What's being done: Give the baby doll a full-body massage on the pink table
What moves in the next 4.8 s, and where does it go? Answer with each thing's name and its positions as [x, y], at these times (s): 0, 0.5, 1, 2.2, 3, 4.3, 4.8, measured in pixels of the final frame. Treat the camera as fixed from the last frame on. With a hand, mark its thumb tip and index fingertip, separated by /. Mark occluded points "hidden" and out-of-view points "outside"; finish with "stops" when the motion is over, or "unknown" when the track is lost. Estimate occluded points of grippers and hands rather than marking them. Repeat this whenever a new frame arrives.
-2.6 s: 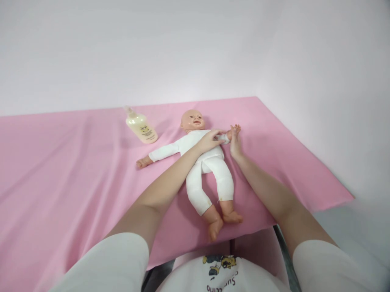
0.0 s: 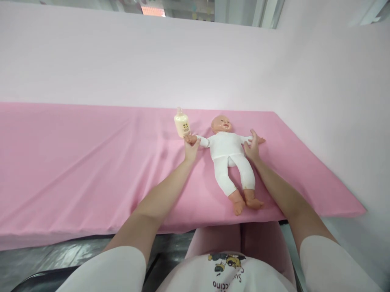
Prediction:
left hand: [201, 138]/[193, 132] [212, 150]/[212, 152] [209, 151]/[209, 153] [212, 148]/[209, 147] [210, 148]/[209, 147] [204, 142]/[208, 142] [214, 151]/[211, 141]
right hand: [244, 142]/[249, 130] [200, 158]/[194, 151] [207, 153]/[198, 151] [206, 149]/[206, 149] [207, 149]/[202, 147] [207, 151]/[200, 143] [203, 152]/[201, 145]

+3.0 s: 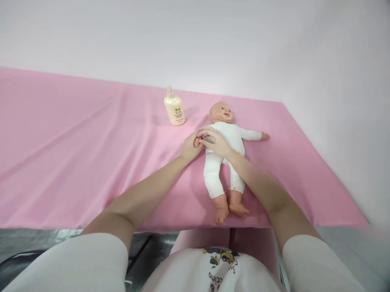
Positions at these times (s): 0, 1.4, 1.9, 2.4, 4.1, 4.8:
left hand: [205, 140]/[203, 139] [198, 132]/[204, 133] [209, 144]/[207, 132] [207, 139]/[205, 133] [204, 138]/[202, 139] [206, 139]/[201, 140]

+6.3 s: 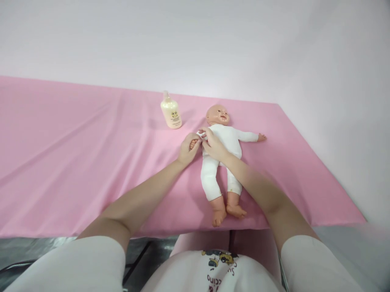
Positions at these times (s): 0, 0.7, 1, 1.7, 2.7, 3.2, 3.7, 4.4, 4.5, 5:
left hand: [200, 140]/[200, 142] [200, 146]/[207, 138] [197, 144]/[203, 133] [198, 144]/[203, 132] [198, 140]/[197, 128] [195, 139]/[199, 129] [197, 142]/[197, 126] [205, 145]/[204, 130] stops
right hand: [203, 141]/[196, 132] [199, 149]/[192, 144] [200, 148]/[193, 146] [199, 146]/[199, 144] [198, 139]/[193, 133] [196, 138]/[193, 135] [198, 137]/[194, 140] [197, 138]/[200, 142] [197, 137]/[200, 142] [202, 142]/[199, 140]

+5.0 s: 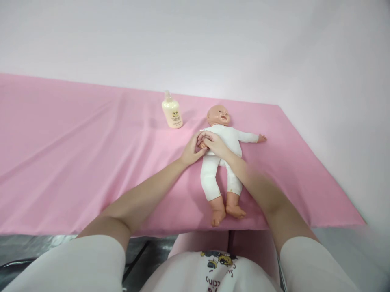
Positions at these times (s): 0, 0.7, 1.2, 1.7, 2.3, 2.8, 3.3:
left hand: [207, 148]/[205, 131] [197, 141]/[204, 135] [194, 140]/[203, 133] [198, 141]/[201, 130] [205, 140]/[204, 135] unknown
right hand: [203, 142]/[200, 140] [198, 145]/[196, 140] [195, 143]/[192, 141] [197, 140]/[193, 136] [198, 137]/[199, 134] [199, 141]/[196, 136] [199, 142]/[195, 139]

